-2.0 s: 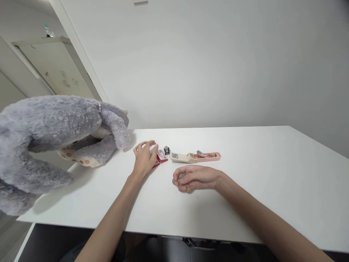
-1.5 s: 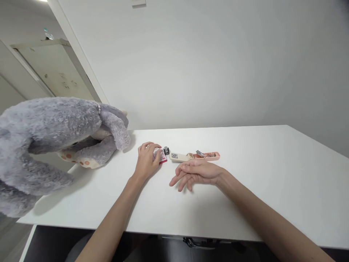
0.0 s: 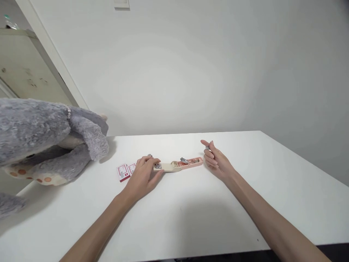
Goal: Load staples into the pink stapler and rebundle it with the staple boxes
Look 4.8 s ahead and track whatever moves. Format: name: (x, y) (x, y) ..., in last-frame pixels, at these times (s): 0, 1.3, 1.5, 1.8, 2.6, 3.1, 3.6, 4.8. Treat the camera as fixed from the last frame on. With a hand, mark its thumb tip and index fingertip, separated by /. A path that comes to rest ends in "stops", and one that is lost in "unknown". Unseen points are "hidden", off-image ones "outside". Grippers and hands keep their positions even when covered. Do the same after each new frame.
pink stapler: (178, 165) (177, 166) (176, 166) (177, 166) (177, 167) (177, 167) (178, 167) (178, 175)
silver staple strip: (208, 148) (190, 155) (187, 158) (187, 158) (186, 161) (185, 160) hidden hidden
left hand: (162, 171)/(161, 164) (164, 173)/(165, 168) (164, 174)/(165, 168) (164, 174)/(165, 168) (164, 174)/(165, 167) (165, 174)/(165, 168) (165, 174)/(165, 168) (176, 189)/(171, 168)
right hand: (211, 141)/(202, 142) (191, 157)/(188, 156) (190, 159)/(186, 158) (190, 158)/(186, 159) (190, 160)/(185, 162) (189, 160)/(184, 163) (198, 150)/(192, 154) (177, 174)/(173, 165)

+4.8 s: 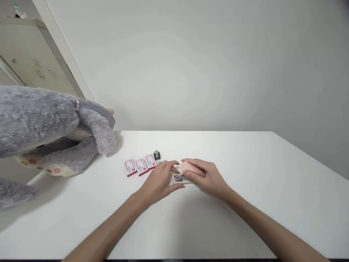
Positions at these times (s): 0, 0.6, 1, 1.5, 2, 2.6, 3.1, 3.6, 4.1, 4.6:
pink stapler: (188, 172) (186, 174) (188, 170) (193, 173) (193, 173) (194, 181) (186, 184) (192, 184) stops
red and white staple box: (130, 167) (130, 167) (130, 167) hidden hidden hidden (152, 193) (159, 198) (153, 192) (166, 192)
red and white staple box: (141, 167) (141, 167) (141, 167) (141, 167) (147, 177) (156, 193) (161, 192) (170, 196) (167, 192) (174, 196)
red and white staple box: (151, 162) (151, 162) (151, 162) (151, 162) (149, 165) (170, 191) (176, 191) (183, 195) stops
left hand: (184, 187)/(180, 165) (185, 187)/(180, 164) (179, 183)/(175, 162) (149, 181)/(143, 162) (148, 180)/(148, 165) (158, 206)/(164, 183) (164, 206)/(168, 176) (176, 209)/(178, 179) (165, 205)/(163, 172) (182, 214)/(178, 167)
right hand: (187, 171)/(182, 162) (183, 178)/(176, 167) (188, 175)/(182, 160) (196, 186)/(190, 164) (200, 185)/(195, 163) (197, 202)/(197, 173) (195, 208)/(189, 181) (203, 207)/(199, 178) (208, 203)/(204, 178) (209, 200)/(203, 180)

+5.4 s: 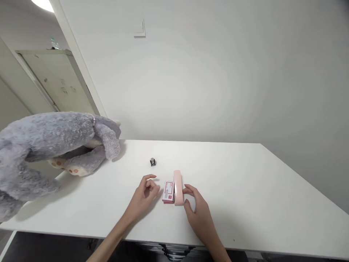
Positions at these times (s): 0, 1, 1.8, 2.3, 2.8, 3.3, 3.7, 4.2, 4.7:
small black metal clip: (153, 162) (153, 162) (167, 177) stops
left hand: (158, 185)/(157, 178) (150, 175)/(148, 164) (156, 181)/(167, 171) (155, 182)/(168, 172) (142, 195)/(145, 199) (134, 202)/(131, 205) (135, 197)/(132, 205) (136, 193)/(122, 200) (137, 187)/(121, 198)
right hand: (189, 201)/(185, 187) (188, 201)/(185, 188) (187, 199)/(185, 187) (186, 199)/(184, 187) (193, 203)/(189, 194) (192, 212)/(192, 216) (190, 215)/(192, 220) (190, 215)/(190, 221) (188, 225)/(187, 230)

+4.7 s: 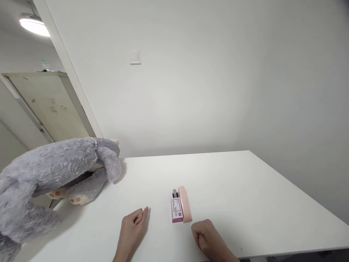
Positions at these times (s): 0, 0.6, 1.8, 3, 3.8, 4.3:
pink stapler: (185, 204) (185, 204) (222, 192) (241, 190) stops
red and white staple box: (177, 208) (177, 208) (216, 195) (236, 193) stops
small black metal clip: (175, 194) (175, 194) (207, 185) (226, 183) stops
left hand: (147, 209)/(133, 222) (137, 210)/(129, 226) (142, 209)/(131, 224) (147, 210)/(137, 223) (147, 213)/(137, 224) (148, 214)/(138, 224)
right hand: (201, 242)/(201, 247) (142, 245)/(140, 220) (186, 190)/(191, 179) (206, 188)/(206, 179) (203, 203)/(202, 191) (202, 212)/(202, 197)

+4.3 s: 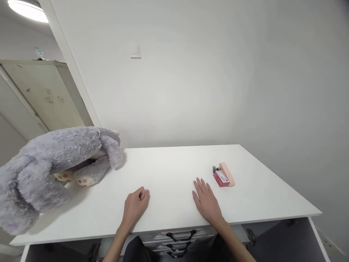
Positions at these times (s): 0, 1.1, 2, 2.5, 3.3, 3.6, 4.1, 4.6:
right hand: (193, 192)/(194, 181) (193, 193)/(194, 183) (194, 194)/(193, 184) (196, 195)/(194, 186) (196, 195)/(194, 187) (197, 194)/(194, 187) (198, 195)/(195, 188) (236, 184)/(239, 180)

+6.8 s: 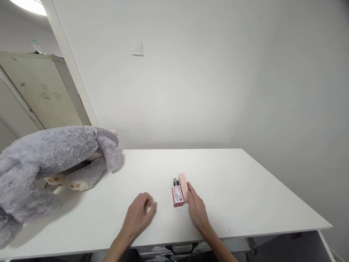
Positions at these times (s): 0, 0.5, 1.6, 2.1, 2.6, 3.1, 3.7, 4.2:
red and white staple box: (178, 194) (178, 194) (141, 191) (135, 195) hidden hidden (135, 196) (135, 196)
left hand: (154, 204)/(150, 207) (176, 210)/(171, 186) (142, 199)/(137, 188) (138, 199)/(131, 188) (148, 203)/(150, 188) (150, 198)/(154, 186) (179, 196)/(182, 182) (170, 188)/(172, 182)

